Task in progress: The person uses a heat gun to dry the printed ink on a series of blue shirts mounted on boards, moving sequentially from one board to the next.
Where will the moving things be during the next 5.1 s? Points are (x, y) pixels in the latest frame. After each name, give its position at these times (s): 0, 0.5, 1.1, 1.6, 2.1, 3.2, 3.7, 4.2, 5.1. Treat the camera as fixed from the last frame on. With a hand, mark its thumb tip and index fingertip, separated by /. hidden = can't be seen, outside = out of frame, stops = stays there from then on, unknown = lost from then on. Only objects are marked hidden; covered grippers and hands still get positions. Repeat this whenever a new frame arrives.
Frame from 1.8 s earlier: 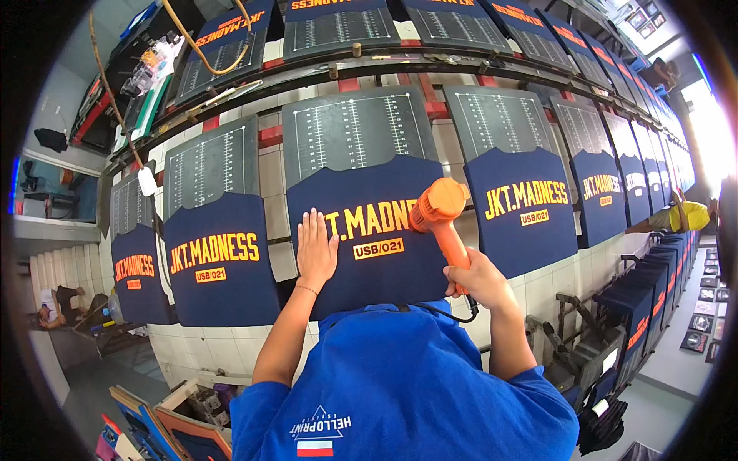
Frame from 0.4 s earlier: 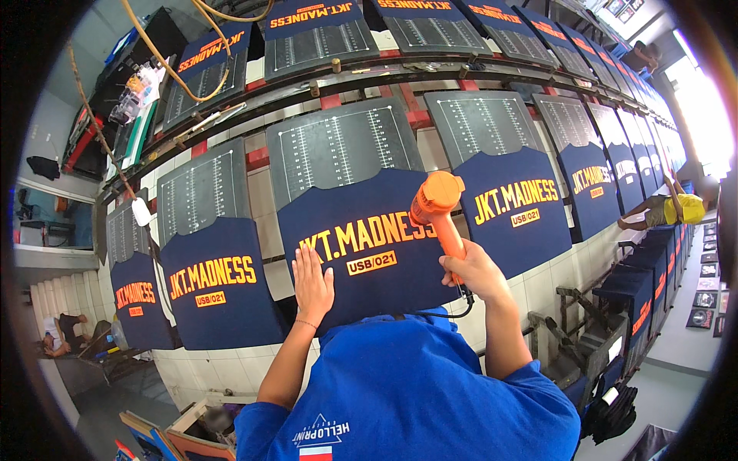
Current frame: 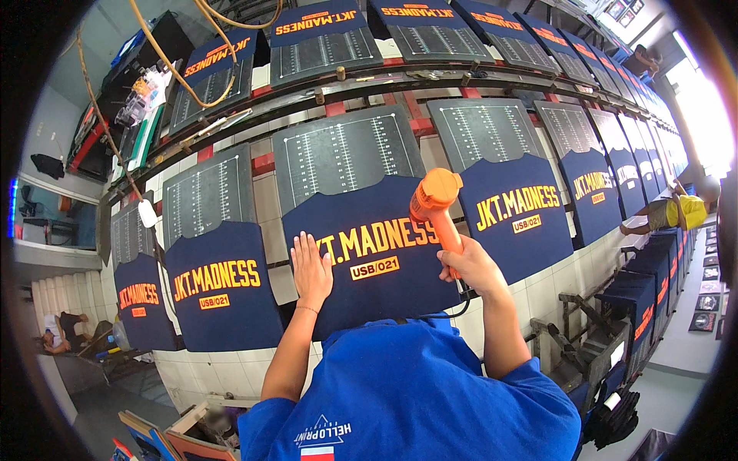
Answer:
orange heat gun: (438, 204) (454, 210) (453, 206) (456, 219) (465, 223) (451, 236) (423, 250) (417, 251) (395, 260)
left hand: (326, 255)/(308, 235) (328, 269)/(311, 247) stops
right hand: (439, 253)/(440, 251) (453, 257)/(454, 255) (450, 252)/(452, 250) (456, 267)/(458, 265) (462, 272)/(464, 269) (449, 287)/(449, 286) (425, 303)/(429, 302) (418, 305)/(421, 302) (406, 310)/(411, 306)

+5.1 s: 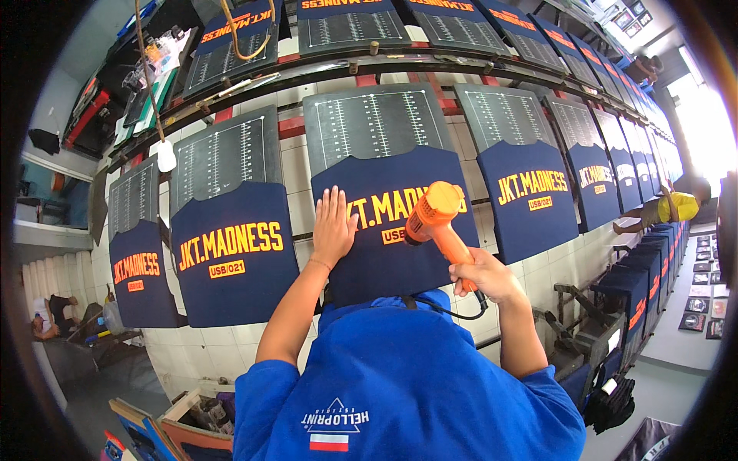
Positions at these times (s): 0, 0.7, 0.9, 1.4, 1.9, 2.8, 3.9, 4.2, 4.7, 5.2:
orange heat gun: (437, 219) (424, 221) (420, 221) (411, 223) (403, 220) (344, 220) (543, 254) (581, 251) (610, 187) (597, 164)
power cord with white plug: (166, 157) (166, 157) (166, 157) (166, 157) (166, 157) (177, 158) (251, 218) (263, 182) (262, 206) (256, 204)
left hand: (354, 216)/(341, 192) (353, 250)/(336, 228) (355, 258)/(338, 235) (350, 257)/(336, 233) (333, 261)/(321, 237) (179, 199)/(178, 200) (317, 307)/(308, 308) (326, 290)/(322, 294) (336, 302)/(335, 302) (331, 308)/(330, 312)
right hand: (448, 268)/(450, 266) (438, 271)/(441, 270) (433, 272)/(437, 271) (427, 273)/(431, 273) (423, 272)/(426, 270) (370, 275)/(373, 268) (536, 294)/(531, 287) (576, 281)/(572, 269) (612, 208)/(606, 205) (600, 183)/(597, 183)

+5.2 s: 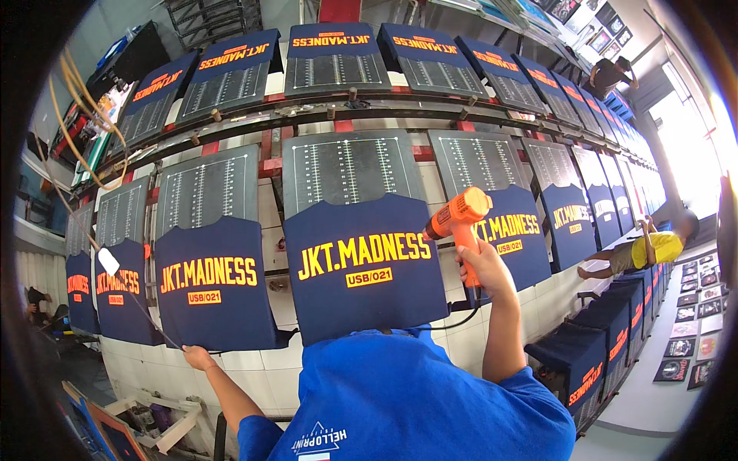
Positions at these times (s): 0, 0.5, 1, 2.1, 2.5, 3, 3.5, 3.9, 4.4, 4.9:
orange heat gun: (460, 221) (456, 227) (457, 226) (451, 229) (459, 236) (462, 247) (451, 245) (448, 247) (447, 247) (436, 232)
power cord with white plug: (108, 262) (109, 262) (109, 258) (117, 231) stops
left hand: (182, 345)/(188, 349) (183, 345)/(193, 350) (182, 345)/(192, 351) (199, 326)/(179, 330) (212, 279)/(194, 282) (200, 292)/(184, 296) (219, 294)/(199, 294) (197, 298)/(183, 302) (215, 300)/(198, 299) (216, 280)/(198, 279)
right hand: (460, 250)/(460, 249) (453, 258)/(453, 258) (453, 255)/(453, 255) (449, 260)/(448, 257) (455, 267)/(455, 265) (457, 280)/(458, 276) (449, 279)/(449, 277) (447, 281)/(446, 278) (444, 280)/(445, 277) (435, 264)/(435, 261)

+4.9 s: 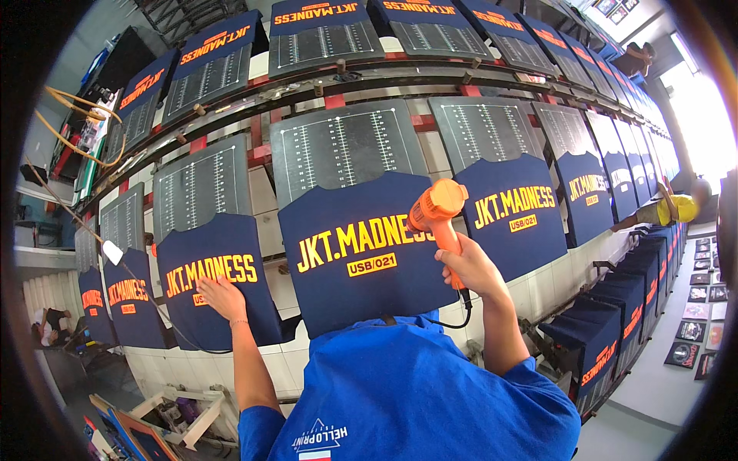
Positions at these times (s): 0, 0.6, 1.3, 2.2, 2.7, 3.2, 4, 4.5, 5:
orange heat gun: (439, 216) (446, 205) (423, 204) (432, 232) (431, 228) (428, 205) (426, 222) (418, 217) (406, 199)
left hand: (218, 277)/(201, 278) (260, 272)/(240, 259) (258, 265)/(239, 254) (203, 284)/(190, 292) (234, 273)/(216, 273) (204, 298)/(191, 304) (227, 283)/(209, 284) (240, 268)/(222, 265) (222, 274)/(205, 273)
right hand: (439, 252)/(440, 247) (442, 242)/(444, 238) (423, 242)/(424, 237) (433, 275)/(436, 269) (432, 270)/(433, 264) (429, 243)/(429, 239) (429, 264)/(429, 258) (422, 256)/(424, 253) (407, 235)/(411, 234)

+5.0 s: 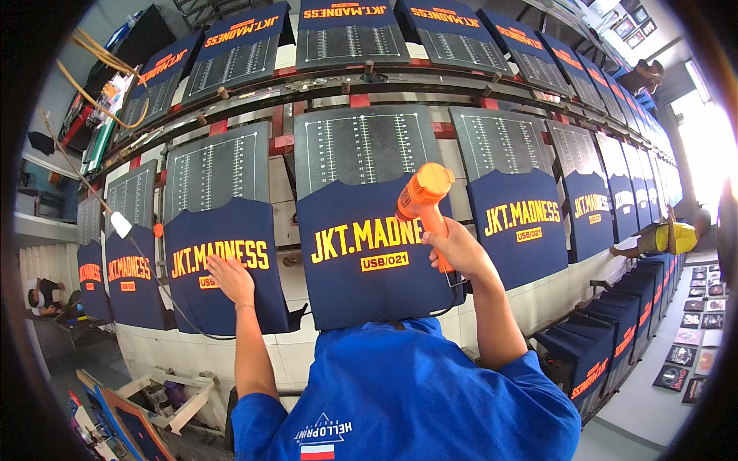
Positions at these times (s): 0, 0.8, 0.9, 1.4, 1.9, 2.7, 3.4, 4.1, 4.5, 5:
orange heat gun: (426, 201) (431, 232) (424, 234) (415, 226) (416, 205) (426, 234) (402, 203) (402, 232) (404, 233) (403, 210)
left hand: (230, 258)/(212, 256) (273, 254)/(253, 241) (278, 258)/(259, 243) (216, 270)/(199, 270) (244, 257)/(225, 252) (255, 242)/(236, 232) (247, 266)/(227, 257) (225, 273)/(208, 273) (212, 276)/(197, 279) (217, 278)/(203, 279)
right hand: (425, 235)/(427, 234) (434, 270)/(436, 266) (427, 272)/(429, 268) (419, 267)/(422, 263) (416, 241)/(419, 239) (428, 273)/(430, 268) (406, 243)/(409, 240) (407, 274)/(410, 268) (409, 274)/(412, 266) (407, 247)/(408, 242)

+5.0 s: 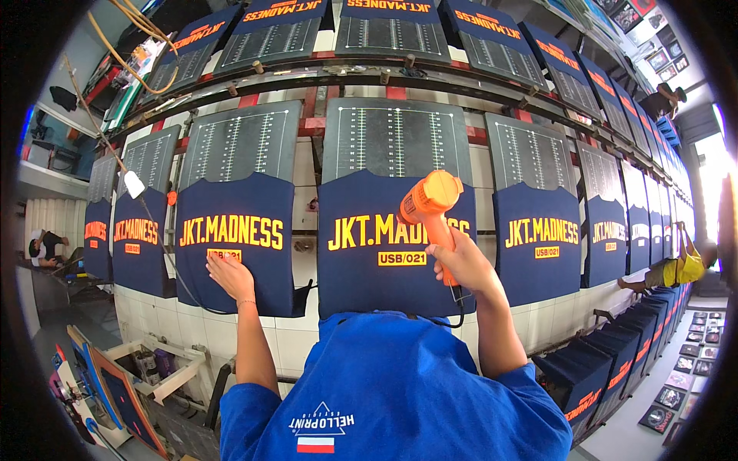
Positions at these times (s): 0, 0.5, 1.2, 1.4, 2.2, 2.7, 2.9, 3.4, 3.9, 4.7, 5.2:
orange heat gun: (431, 207) (429, 214) (418, 210) (418, 203) (404, 204) (403, 204) (406, 214) (400, 229) (404, 215) (408, 237) (392, 235)
left hand: (226, 254)/(211, 253) (242, 261)/(225, 257) (266, 268)/(248, 258) (272, 269)/(253, 258) (242, 249)/(223, 246) (250, 251)/(231, 244) (227, 250)/(208, 251) (248, 249)/(228, 245) (258, 239)/(238, 228) (268, 248)/(250, 229) (207, 238)/(191, 239)
right hand: (431, 246)/(432, 241) (429, 255)/(432, 251) (420, 254)/(423, 248) (418, 245)/(420, 236) (407, 247)/(410, 243) (406, 246)/(410, 241) (409, 257)/(412, 252) (402, 272)/(408, 267) (400, 254)/(405, 251) (406, 278)/(412, 275) (392, 278)/(396, 274)

